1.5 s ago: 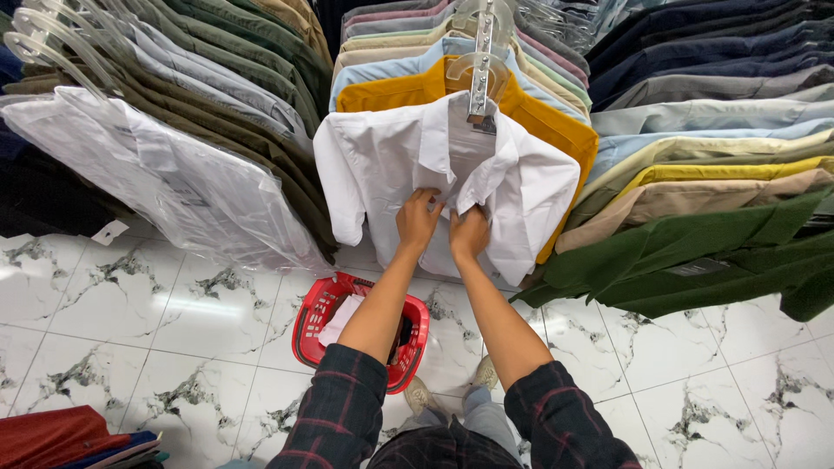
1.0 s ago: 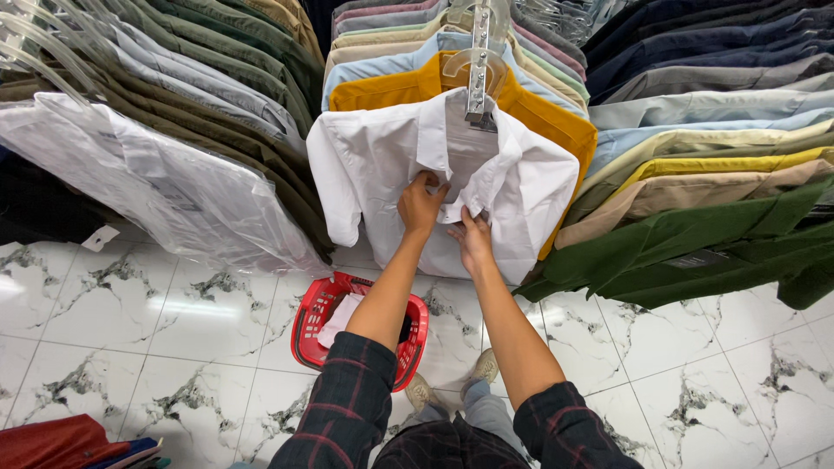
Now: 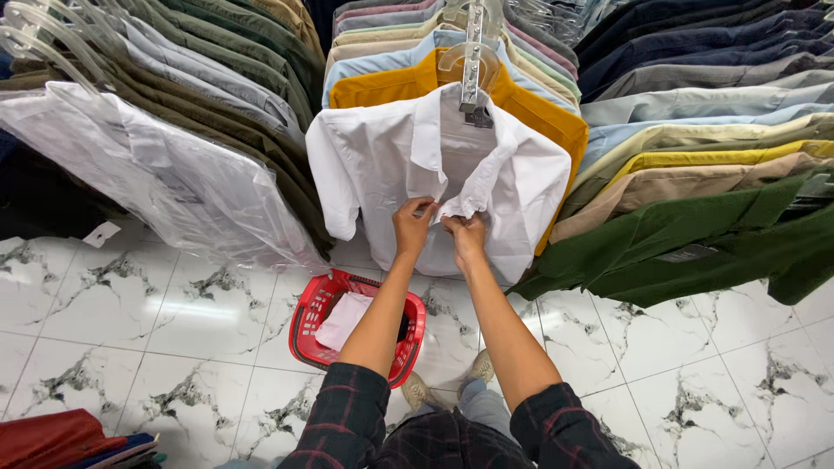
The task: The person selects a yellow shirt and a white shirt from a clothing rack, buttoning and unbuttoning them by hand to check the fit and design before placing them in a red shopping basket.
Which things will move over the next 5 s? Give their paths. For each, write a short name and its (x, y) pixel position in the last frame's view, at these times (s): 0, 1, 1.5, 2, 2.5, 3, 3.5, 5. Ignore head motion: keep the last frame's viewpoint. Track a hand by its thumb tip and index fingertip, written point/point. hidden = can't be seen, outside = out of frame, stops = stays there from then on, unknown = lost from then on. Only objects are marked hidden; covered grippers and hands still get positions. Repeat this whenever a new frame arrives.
left hand: (435, 204)/(433, 200) (436, 230)/(436, 223) (433, 229)/(436, 225) (430, 229)/(432, 226) (440, 202)/(433, 201) stops
right hand: (439, 216)/(453, 206) (440, 225)/(461, 205) (436, 229)/(453, 216) (434, 232)/(450, 214) (435, 226)/(456, 212) (454, 219)/(459, 210) (446, 208)/(454, 200) (438, 206)/(451, 193)

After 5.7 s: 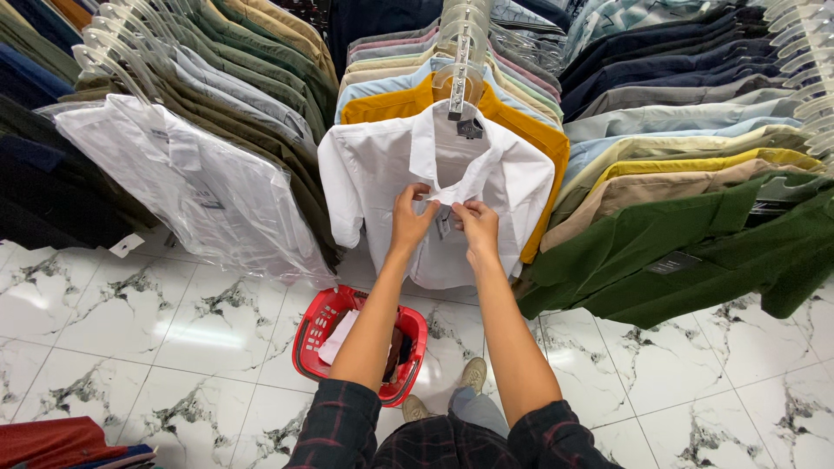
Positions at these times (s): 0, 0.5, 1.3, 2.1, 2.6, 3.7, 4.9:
left hand: (437, 203)/(430, 192) (444, 182)/(440, 178) (455, 176)/(449, 174) (449, 182)/(446, 179) (452, 186)/(448, 182) (450, 188)/(448, 182) (434, 176)/(429, 177)
right hand: (451, 203)/(462, 203) (446, 197)/(451, 195) (447, 196)/(451, 195) (449, 192)/(454, 191) (451, 191)/(457, 190) (451, 201)/(454, 188) (481, 189)/(484, 178)

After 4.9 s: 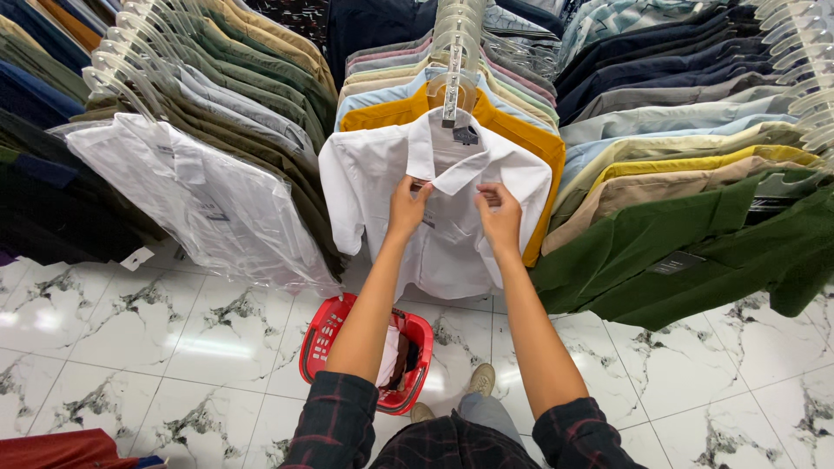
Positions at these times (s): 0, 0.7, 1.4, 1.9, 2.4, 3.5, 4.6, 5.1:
white short-sleeved shirt: (440, 202) (429, 206) (435, 207) (445, 212) (446, 215) (450, 212) (480, 214) (475, 227)
left hand: (431, 184)/(427, 184) (528, 205)/(539, 192) (541, 211)/(529, 195) (543, 226)/(539, 208) (549, 233)/(550, 215) (388, 174)/(389, 166) (355, 206)/(342, 214) (340, 270)/(326, 281)
right hand: (477, 195)/(481, 184) (520, 223)/(534, 204) (551, 269)/(552, 270) (584, 296)/(598, 302) (609, 308)/(609, 314) (550, 275)/(543, 274) (362, 203)/(356, 185) (342, 245)/(337, 235)

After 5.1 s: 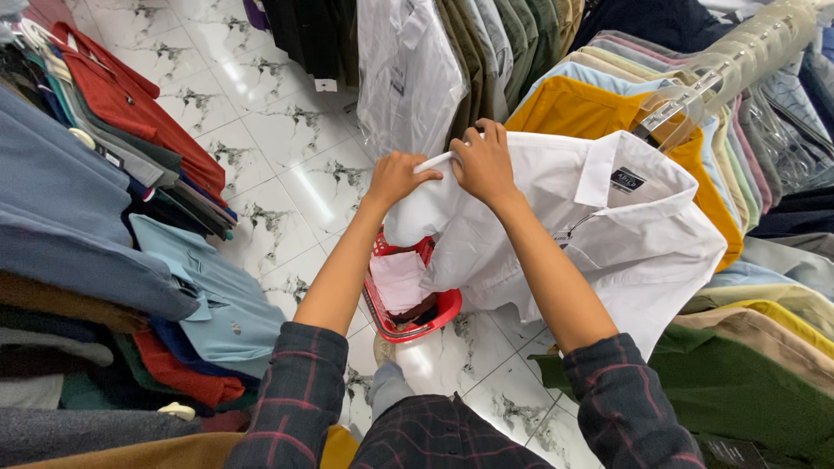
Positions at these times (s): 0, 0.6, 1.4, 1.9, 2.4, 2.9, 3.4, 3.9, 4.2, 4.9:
white short-sleeved shirt: (567, 234) (564, 229) (560, 231) (561, 233) (563, 223) (563, 225) (572, 226) (578, 223) stops
left hand: (438, 173)/(423, 173) (386, 162)/(377, 170) (515, 197)/(516, 188) (517, 169)/(509, 166) (505, 163)/(503, 140) (498, 178)/(496, 168) (509, 205)/(516, 187) (508, 212)/(501, 188) (507, 211)/(502, 200) (507, 205)/(507, 191)
right hand: (456, 159)/(459, 148) (474, 150)/(473, 137) (583, 268)/(592, 259) (604, 272)/(620, 263) (590, 282)/(611, 278) (593, 287)/(616, 281) (559, 270)/(587, 266) (551, 272)/(574, 273) (551, 270)/(557, 269) (568, 275)/(580, 266)

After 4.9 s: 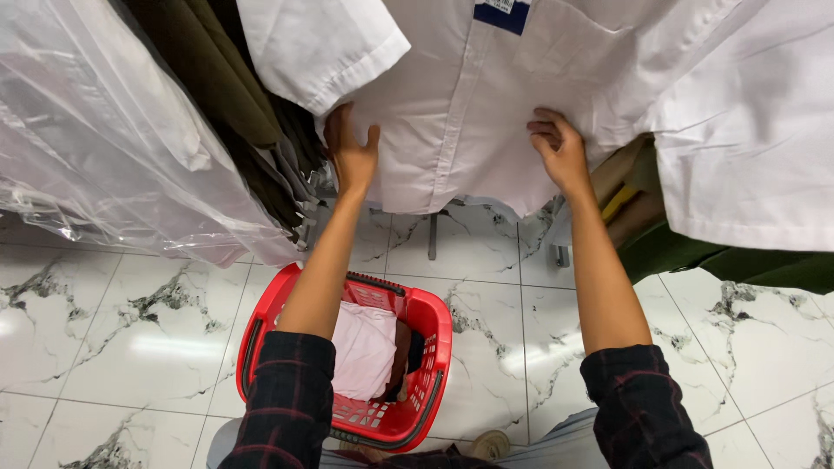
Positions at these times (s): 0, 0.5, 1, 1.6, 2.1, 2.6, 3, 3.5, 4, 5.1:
white short-sleeved shirt: (476, 72) (471, 107) (464, 132) (456, 126) (463, 146) (438, 151) (511, 8) stops
left hand: (373, 126)/(355, 104) (402, 159)/(376, 142) (410, 178)/(392, 156) (389, 193)/(385, 159) (399, 205)/(386, 184) (377, 232)/(386, 198) (367, 275)/(363, 282) outside (303, 430)/(306, 438) unknown
right hand: (531, 137)/(534, 111) (505, 167)/(502, 150) (504, 178)/(500, 171) (486, 194)/(481, 164) (495, 218)/(490, 198) (497, 238)/(489, 212) (471, 289)/(467, 287) outside (490, 293)/(480, 301) unknown

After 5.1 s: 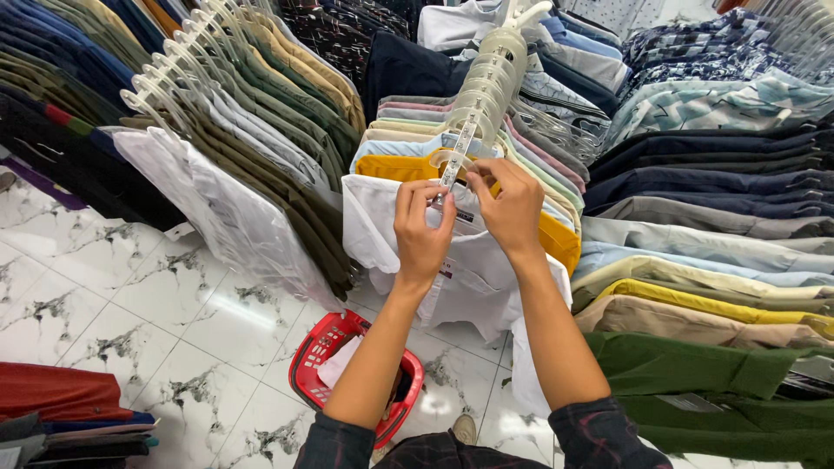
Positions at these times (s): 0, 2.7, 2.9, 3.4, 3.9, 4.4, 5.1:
clear plastic hanger: (459, 176) (717, 254) (660, 355) (491, 234) (485, 224) (516, 243) hidden
right hand: (467, 170)/(472, 169) (779, 327)/(792, 341) (690, 413)/(704, 425) (518, 274)/(526, 277) (511, 262)/(517, 248) (407, 418)/(405, 410) (381, 415)/(380, 411)

